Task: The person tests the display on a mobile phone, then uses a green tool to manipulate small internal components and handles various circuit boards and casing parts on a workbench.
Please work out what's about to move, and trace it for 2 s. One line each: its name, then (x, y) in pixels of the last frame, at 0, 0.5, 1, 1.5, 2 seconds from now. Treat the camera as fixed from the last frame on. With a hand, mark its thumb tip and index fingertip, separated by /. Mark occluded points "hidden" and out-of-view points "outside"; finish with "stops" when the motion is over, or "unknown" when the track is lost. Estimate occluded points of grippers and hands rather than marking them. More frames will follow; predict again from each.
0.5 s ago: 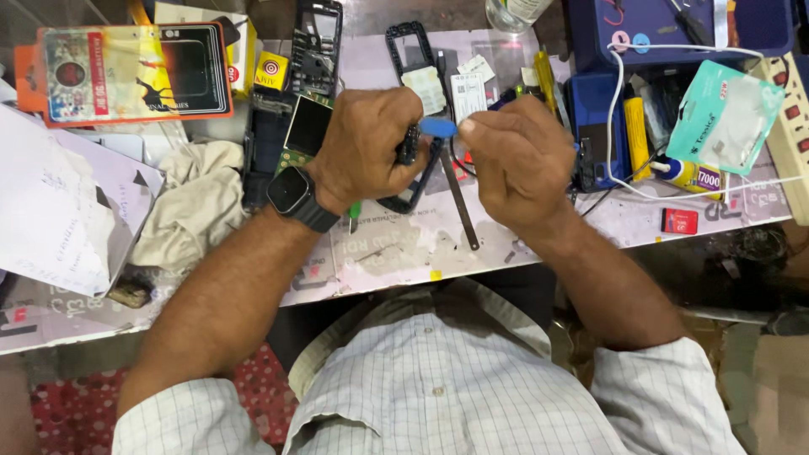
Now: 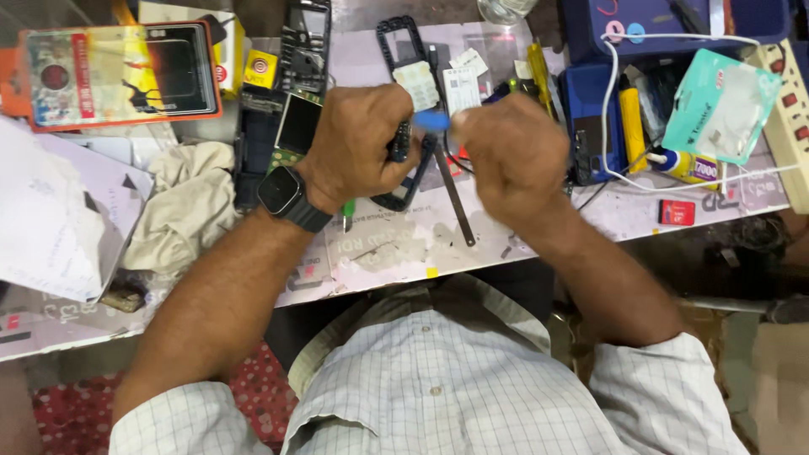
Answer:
blue cleaning brush: (490, 129) (550, 155) (602, 201) (602, 201) hidden
phone circuit board with display and white keypad: (401, 139) (359, 88) (387, 105) (460, 103) (487, 119)
black phone housing: (406, 172) (406, 172) (406, 172) (406, 172) (398, 134)
left hand: (424, 129)/(403, 121) (399, 84)/(386, 102) (398, 65)/(405, 84) (418, 104)/(424, 85) (403, 151)/(374, 120)
right hand: (472, 124)/(468, 123) (505, 129)/(506, 117) (420, 144)/(392, 157) (495, 108)/(481, 93) (529, 112)/(522, 107)

